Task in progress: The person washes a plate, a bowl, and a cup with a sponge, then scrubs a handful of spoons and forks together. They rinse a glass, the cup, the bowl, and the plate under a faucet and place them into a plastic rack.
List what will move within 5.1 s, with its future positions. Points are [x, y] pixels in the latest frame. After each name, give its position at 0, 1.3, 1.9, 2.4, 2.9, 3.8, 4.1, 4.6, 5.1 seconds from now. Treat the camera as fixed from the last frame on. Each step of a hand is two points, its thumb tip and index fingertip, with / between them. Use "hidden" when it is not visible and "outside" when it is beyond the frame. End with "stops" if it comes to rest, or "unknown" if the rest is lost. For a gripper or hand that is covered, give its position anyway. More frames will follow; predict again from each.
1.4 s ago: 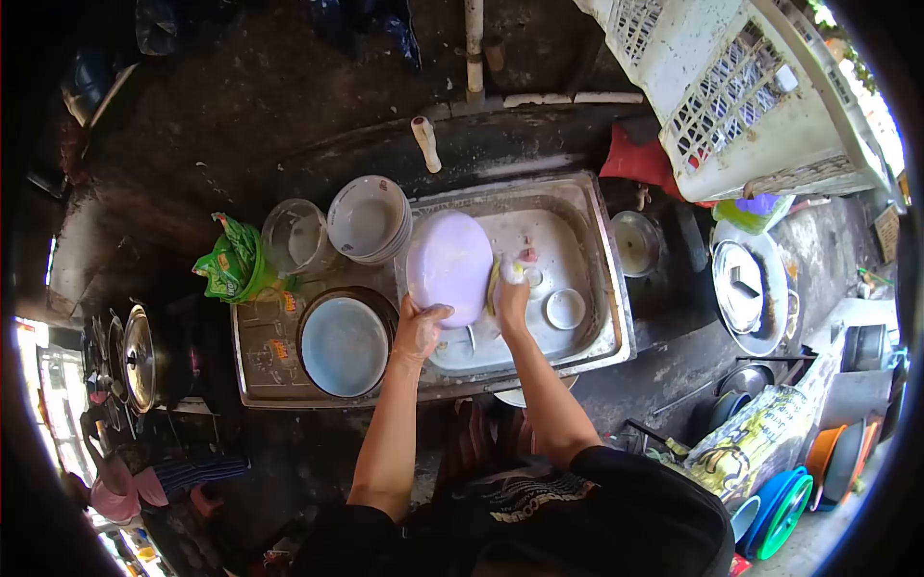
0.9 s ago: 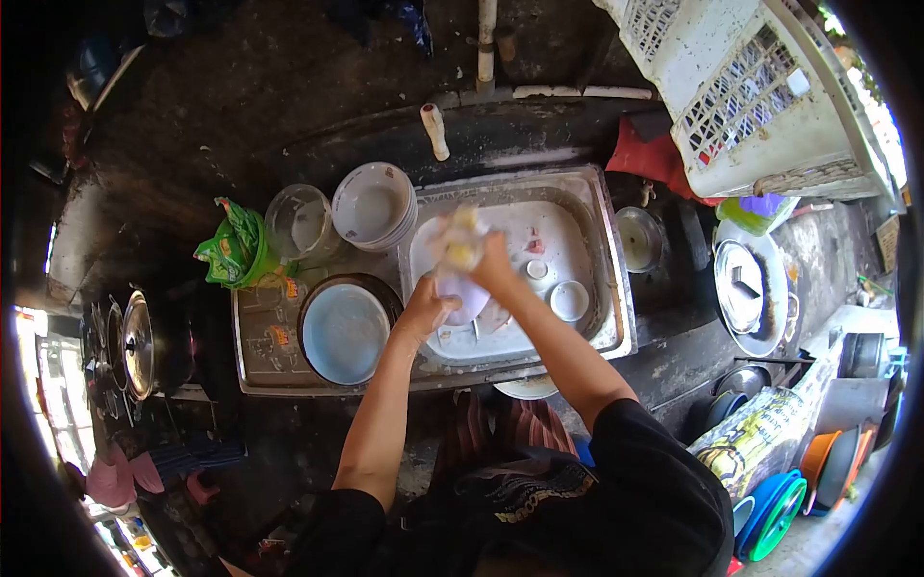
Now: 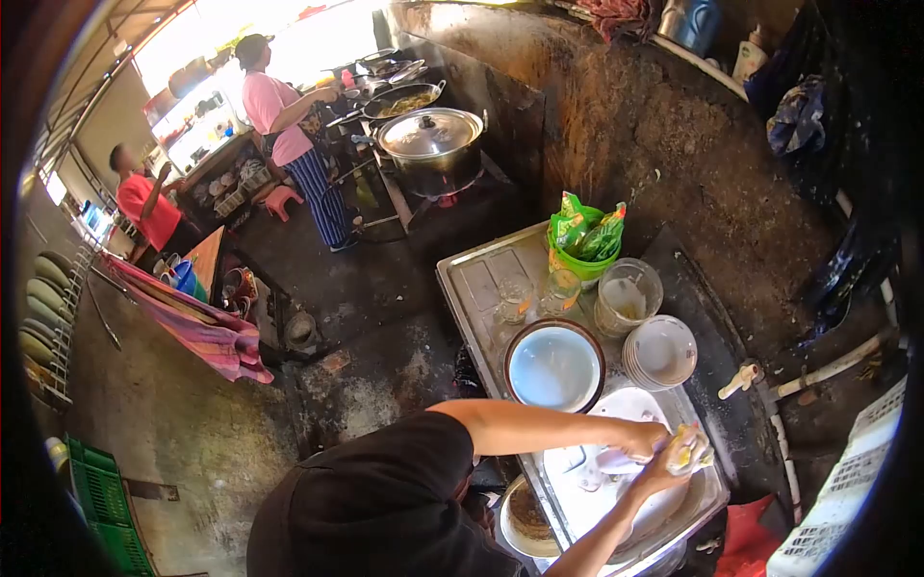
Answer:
lavender plate: [624, 457] [646, 436] [623, 435] [615, 406] [558, 370] stops
yellow sponge: [684, 450] [653, 476] [678, 442] [650, 435] [628, 288] [624, 284] [621, 292] [634, 278] [665, 407]
small white bowl: [614, 530] [614, 530] [614, 530] [614, 530] [614, 530] [614, 530] [609, 528] [617, 506] [635, 430]
left hand: [641, 460]/[652, 456] [640, 451]/[653, 449] [608, 449]/[624, 434] [597, 427]/[617, 409] [544, 404]/[576, 385] [598, 489]/[600, 491] [612, 524]/[618, 521] [622, 494]/[619, 498] [652, 415]/[655, 417]
right hand: [685, 432]/[696, 429] [642, 463]/[633, 454] [667, 428]/[669, 431] [646, 421]/[654, 421] [629, 279]/[641, 267] [627, 293]/[629, 287] [619, 299]/[623, 297] [635, 274]/[641, 265] [667, 405]/[672, 404]

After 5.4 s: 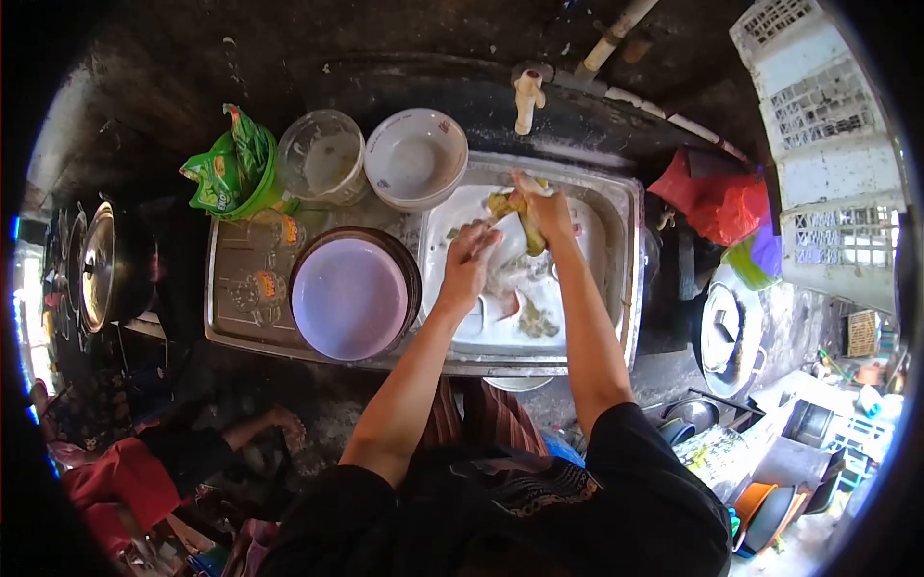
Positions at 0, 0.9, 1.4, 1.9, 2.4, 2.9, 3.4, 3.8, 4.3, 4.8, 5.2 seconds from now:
yellow sponge: [520, 215] [523, 230] [570, 274] [540, 290] [567, 313] [538, 264] [538, 296] [383, 189] [310, 161] [502, 180] [544, 301]
small white bowl: [500, 242] [459, 250] [354, 302] [340, 305] [340, 305] [340, 305] [340, 305] [340, 305] hidden hidden hidden
small white bowl: hidden hidden hidden [519, 270] [508, 261] [512, 277] [500, 283] [333, 295] [352, 295] stops
blue divided sauce dish: [460, 315] [460, 315] [460, 315] [460, 315] [460, 315] [460, 315] [460, 315] [460, 315] [463, 291] [467, 265] [477, 284]
left hand: [494, 235]/[495, 236] [446, 229]/[448, 250] [394, 315]/[388, 303] [484, 325]/[486, 311] [512, 282]/[510, 281] [517, 275]/[519, 279] [480, 255]/[489, 251] [353, 284]/[344, 281] [479, 318]/[481, 295] [479, 270]/[455, 244] [473, 282]/[466, 278]
right hand: [516, 175]/[517, 198] [510, 223]/[513, 217] [568, 260]/[575, 257] [545, 273]/[545, 273] [563, 301]/[561, 300] [539, 249]/[543, 252] [513, 293]/[505, 269] [361, 180]/[369, 171] [312, 169]/[305, 157] [497, 193]/[489, 164] [540, 293]/[540, 283]

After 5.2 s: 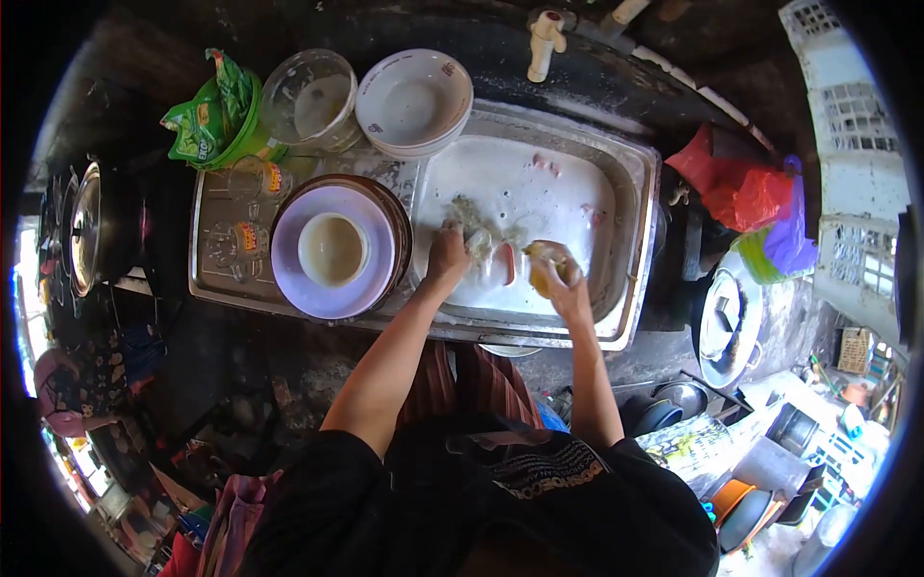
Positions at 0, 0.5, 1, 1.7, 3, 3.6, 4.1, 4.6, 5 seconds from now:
yellow sponge: [546, 268] [502, 241] [517, 247] [542, 223] [521, 234] [534, 218] [544, 221] [517, 268] [520, 265]
blue divided sauce dish: [474, 242] [486, 237] [493, 213] [487, 231] [476, 214] [483, 206] [502, 175] [415, 100] [415, 100]
left hand: [469, 240]/[462, 235] [478, 212]/[506, 219] [483, 198]/[506, 207] [463, 210]/[495, 214] [464, 187]/[500, 184] [474, 187]/[508, 173] [521, 185]/[514, 164] [503, 157]/[460, 110] [475, 253]/[466, 243]
right hand: [542, 259]/[542, 248] [498, 237]/[502, 225] [509, 242]/[515, 234] [514, 208]/[522, 221] [501, 228]/[503, 226] [534, 198]/[532, 203] [549, 192]/[542, 192] [501, 258]/[503, 253] [508, 252]/[520, 250]

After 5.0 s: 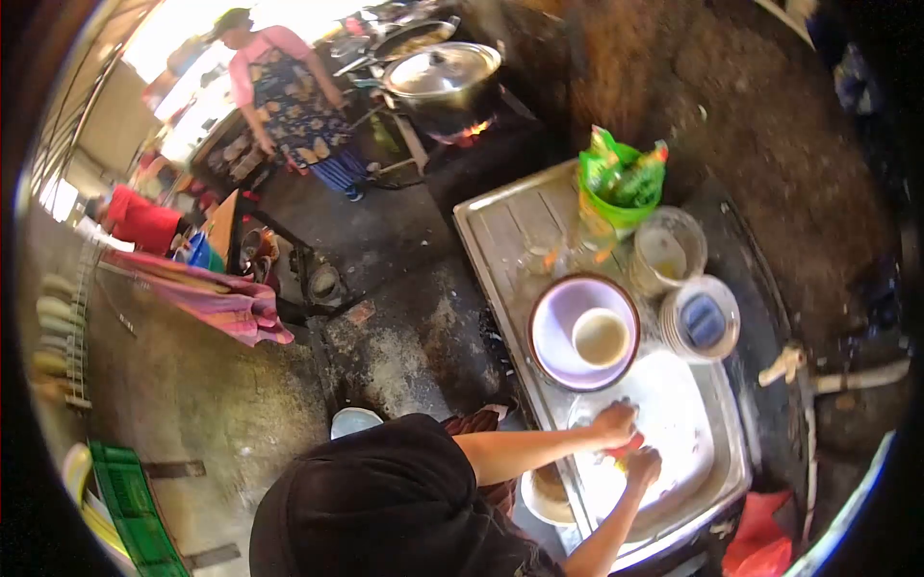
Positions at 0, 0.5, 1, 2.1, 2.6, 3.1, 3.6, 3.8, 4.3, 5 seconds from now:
yellow sponge: [628, 463] [635, 463] [655, 447] hidden [680, 427] [665, 444] [687, 464] [681, 460] [651, 457] [668, 424]
pink divided sauce dish: [625, 444] [646, 419] hidden [671, 440] [645, 427] [661, 412] [709, 371] [720, 316] stops
left hand: [631, 429]/[631, 419] [666, 399]/[677, 413] [680, 397]/[674, 428] [672, 439]/[678, 443] [670, 413]/[683, 429] [679, 401]/[693, 414] [735, 389]/[737, 377] [741, 333]/[744, 307] [684, 422]/[682, 410] [680, 396]/[686, 415]
right hand: [634, 449]/[638, 455] [651, 452]/[655, 451] [653, 435]/[658, 425] [682, 449]/[684, 445] [690, 418]/[686, 430] [673, 428]/[674, 433] [704, 455]/[707, 456] [690, 451]/[695, 450] [663, 447]/[665, 444] [671, 424]/[680, 418]

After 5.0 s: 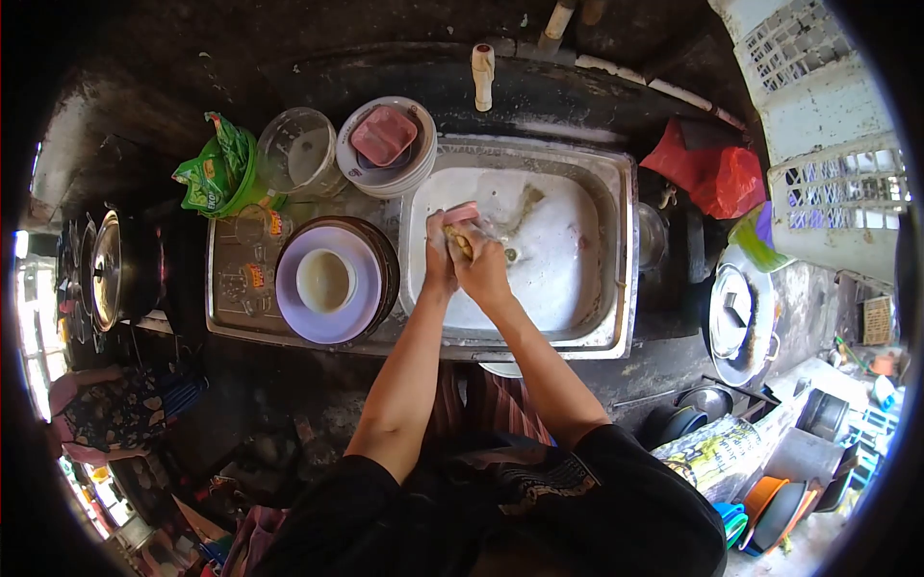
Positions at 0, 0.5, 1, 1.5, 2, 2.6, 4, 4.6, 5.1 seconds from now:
yellow sponge: [461, 242] [473, 248] [482, 235] [468, 245] [499, 230] [535, 230] [472, 262] [518, 234] [490, 203]
pink divided sauce dish: [459, 222] [461, 224] [458, 248] [454, 258] [459, 230] [462, 216] [379, 134] stops
left hand: [440, 213]/[473, 211] [438, 213]/[469, 210] [439, 225]/[464, 233] [450, 227]/[487, 218] [433, 212]/[470, 198] [445, 194]/[470, 181] [452, 208]/[483, 219] [456, 210]/[466, 216] [440, 208]/[479, 205]
right hand: [463, 240]/[463, 226] [464, 249]/[473, 245] [468, 231]/[480, 238] [454, 237]/[469, 236] [474, 231]/[483, 240] [534, 221]/[543, 222] [471, 256]/[475, 246] [525, 223]/[521, 219] [473, 195]/[481, 199]

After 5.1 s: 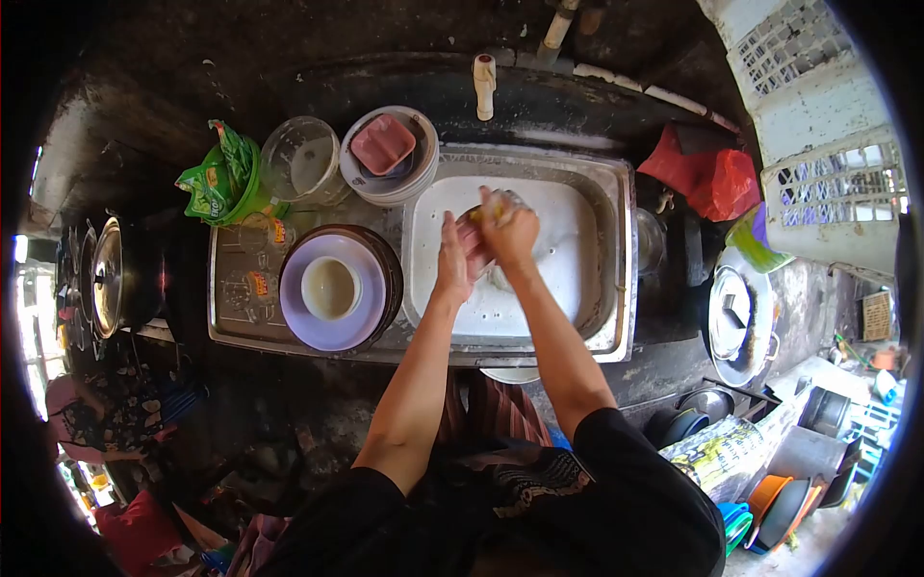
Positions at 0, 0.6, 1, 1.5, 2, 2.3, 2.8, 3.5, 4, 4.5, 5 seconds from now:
yellow sponge: [491, 211] [514, 228] [322, 129] [315, 153] [315, 153] [315, 153] [315, 153] [315, 153] [315, 153] [320, 153] [461, 168]
pink divided sauce dish: [472, 242] [474, 227] [434, 192] [387, 153] [387, 153] [387, 153] [387, 153] [387, 153] hidden hidden hidden
bunch of metal spoons and forks: hidden hidden hidden hidden hidden hidden [466, 231] [491, 248] [443, 255] [461, 283] [458, 250]
left hand: [444, 215]/[482, 212] [445, 190]/[468, 183] [398, 133]/[376, 114] [451, 272]/[423, 254] [448, 264]/[443, 265] [467, 236]/[460, 241] [472, 242]/[468, 237] [476, 261]/[469, 258] [454, 253]/[448, 235] [453, 287]/[451, 264] [426, 245]/[440, 217]
right hand: [475, 203]/[483, 206] [510, 207]/[516, 210] [292, 122]/[307, 102] [529, 263]/[557, 254] [482, 275]/[483, 277] [500, 246]/[510, 241] [485, 246]/[481, 229] [511, 253]/[506, 244] [405, 186]/[389, 178] [309, 164]/[309, 150] [439, 156]/[449, 140]

